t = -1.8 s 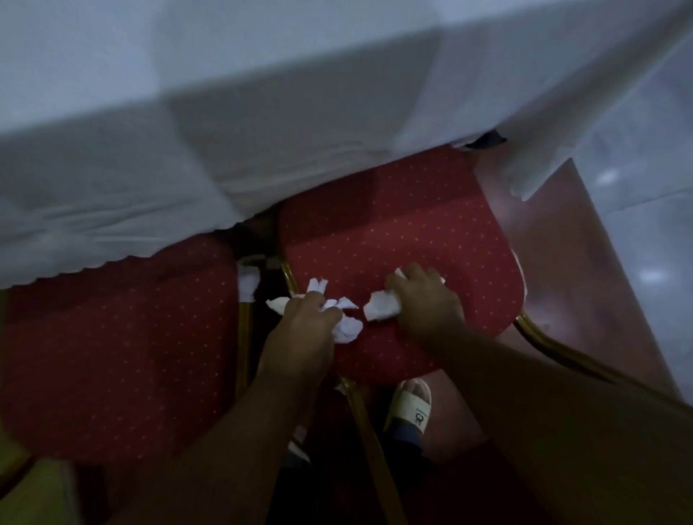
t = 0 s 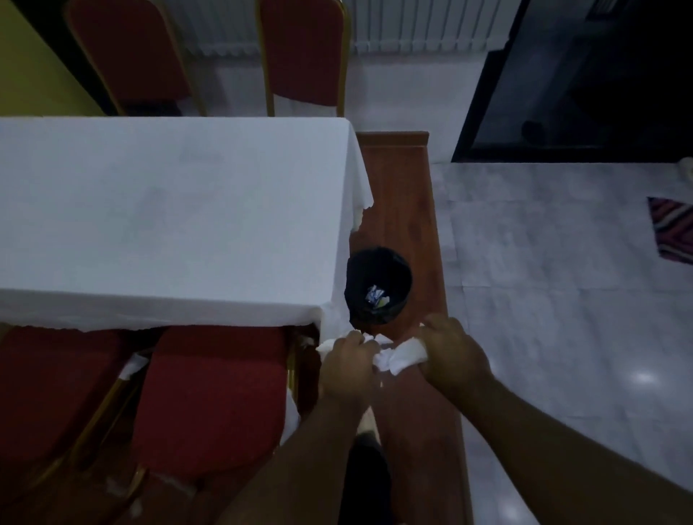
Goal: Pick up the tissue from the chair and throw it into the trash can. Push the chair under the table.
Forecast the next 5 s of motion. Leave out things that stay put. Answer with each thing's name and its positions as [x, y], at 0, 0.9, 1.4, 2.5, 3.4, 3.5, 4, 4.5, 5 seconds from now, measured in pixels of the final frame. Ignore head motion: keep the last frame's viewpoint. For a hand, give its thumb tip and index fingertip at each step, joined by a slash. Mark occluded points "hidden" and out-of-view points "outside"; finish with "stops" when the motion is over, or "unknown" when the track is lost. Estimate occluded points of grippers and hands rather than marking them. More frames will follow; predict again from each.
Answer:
crumpled white tissue: [363, 346] [368, 263] hidden hidden hidden hidden hidden hidden hidden
crumpled white tissue: [407, 354] [380, 262] [386, 223] hidden hidden hidden hidden hidden hidden
red chair with gold frame: [52, 395] [52, 395] [52, 395] [52, 395] [52, 395] [52, 395] [52, 395] [57, 412] [61, 416]
left hand: [373, 364]/[378, 354] [386, 268]/[374, 266] [400, 224]/[382, 240] outside outside outside outside outside outside
right hand: [427, 373]/[419, 351] [384, 274]/[388, 272] [399, 222]/[396, 218] outside outside outside outside outside outside

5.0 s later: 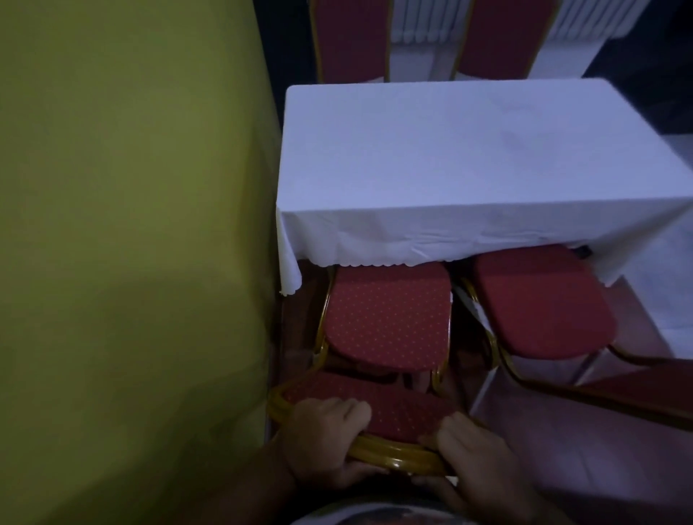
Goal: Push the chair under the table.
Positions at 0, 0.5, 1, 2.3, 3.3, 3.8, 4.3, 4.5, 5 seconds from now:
red chair with gold frame: [384, 346] [398, 329] [399, 319] [358, 299] stops
red chair with gold frame: [552, 319] [552, 319] [552, 319] [552, 319] [552, 319] [574, 334] [572, 313] [571, 306] [567, 291]
left hand: [388, 470]/[359, 430] [465, 422]/[432, 391] [479, 365]/[444, 348] [549, 234]/[522, 238] outside outside outside outside outside
right hand: [413, 472]/[424, 442] [491, 423]/[497, 398] [500, 368]/[508, 347] [544, 238]/[545, 227] outside outside outside outside outside

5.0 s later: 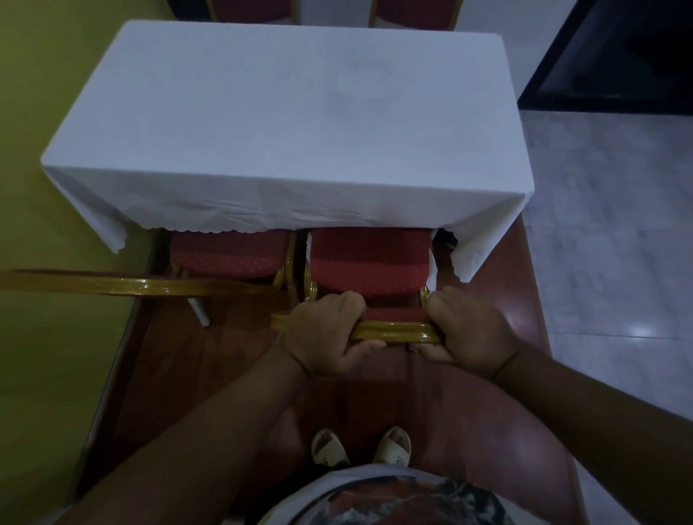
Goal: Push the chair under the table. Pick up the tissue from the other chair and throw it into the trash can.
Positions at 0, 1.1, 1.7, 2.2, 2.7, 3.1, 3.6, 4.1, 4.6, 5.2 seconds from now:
white tissue pieces: hidden hidden hidden [263, 64] [263, 64] [263, 64] [263, 64] [263, 64] [258, 74] [298, 86]
red chair with gold frame: [368, 284] [305, 438] stops
left hand: [383, 334]/[359, 314] outside/[686, 90] outside outside outside outside outside [293, 53]/[271, 50] [275, 67]/[266, 69] [316, 76]/[313, 74]
right hand: [413, 338]/[434, 319] outside outside outside outside outside outside [299, 9]/[283, 2] [304, 37]/[289, 31] [343, 45]/[327, 47]

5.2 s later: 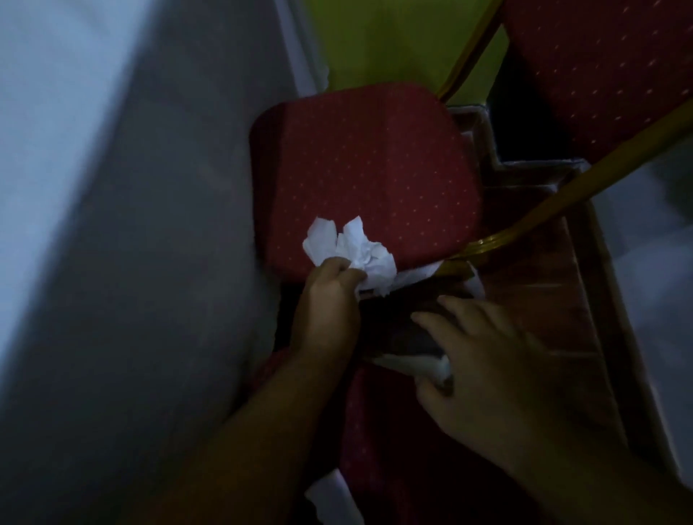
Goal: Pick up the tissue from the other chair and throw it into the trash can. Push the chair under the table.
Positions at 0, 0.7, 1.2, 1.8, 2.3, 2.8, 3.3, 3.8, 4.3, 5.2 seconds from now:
white tissue pieces: [350, 253] outside outside hidden outside outside outside outside outside hidden
left hand: [349, 297]/[360, 287] outside unknown
right hand: [420, 388]/[418, 322] outside unknown

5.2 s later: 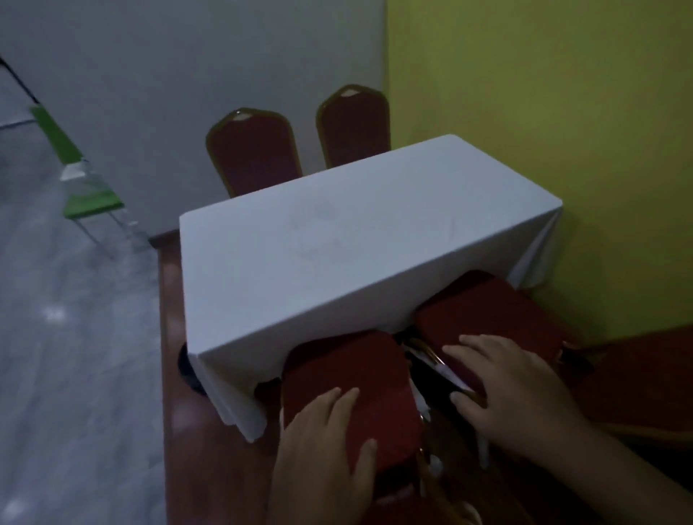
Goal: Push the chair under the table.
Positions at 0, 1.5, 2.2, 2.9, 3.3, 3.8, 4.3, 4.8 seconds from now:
red chair with gold frame: [514, 330] [549, 354] [534, 354] [489, 328] [473, 310] [465, 300] [469, 299] [460, 306]
left hand: [377, 454]/[358, 398] outside outside [654, 342]/[642, 328] [608, 306]/[599, 293] [599, 294]/[586, 279] [599, 289]/[581, 271] [522, 456]/[504, 445]
right hand: [455, 398]/[445, 352] outside outside [663, 330]/[656, 308] [625, 300]/[621, 281] [610, 288]/[606, 270] [613, 289]/[597, 271] [569, 501]/[532, 463]

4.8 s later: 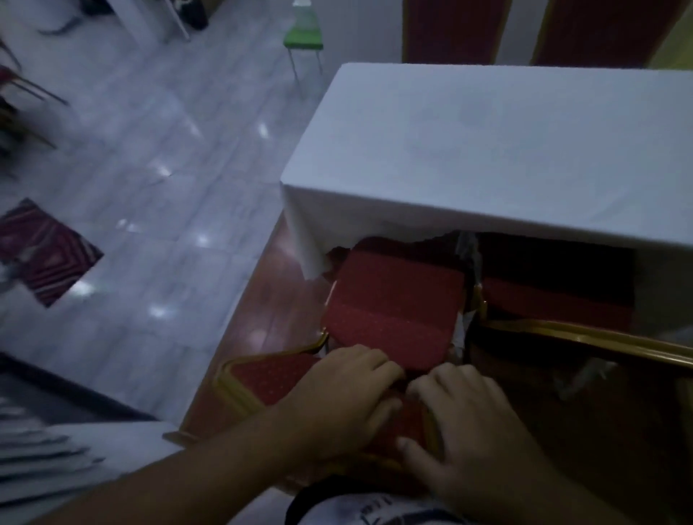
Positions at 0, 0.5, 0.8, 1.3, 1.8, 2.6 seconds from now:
red chair with gold frame: [379, 330] [377, 336] [376, 339] [379, 319] [394, 299] [403, 271]
left hand: [404, 398]/[403, 383] [265, 436]/[267, 408] [269, 438]/[259, 411] [306, 385]/[292, 365] [343, 322]/[328, 311] [362, 261]/[349, 255]
right hand: [394, 447]/[402, 407] [263, 461]/[278, 411] [275, 461]/[285, 437] [312, 388]/[312, 360] [356, 330]/[388, 315] [374, 269]/[407, 257]

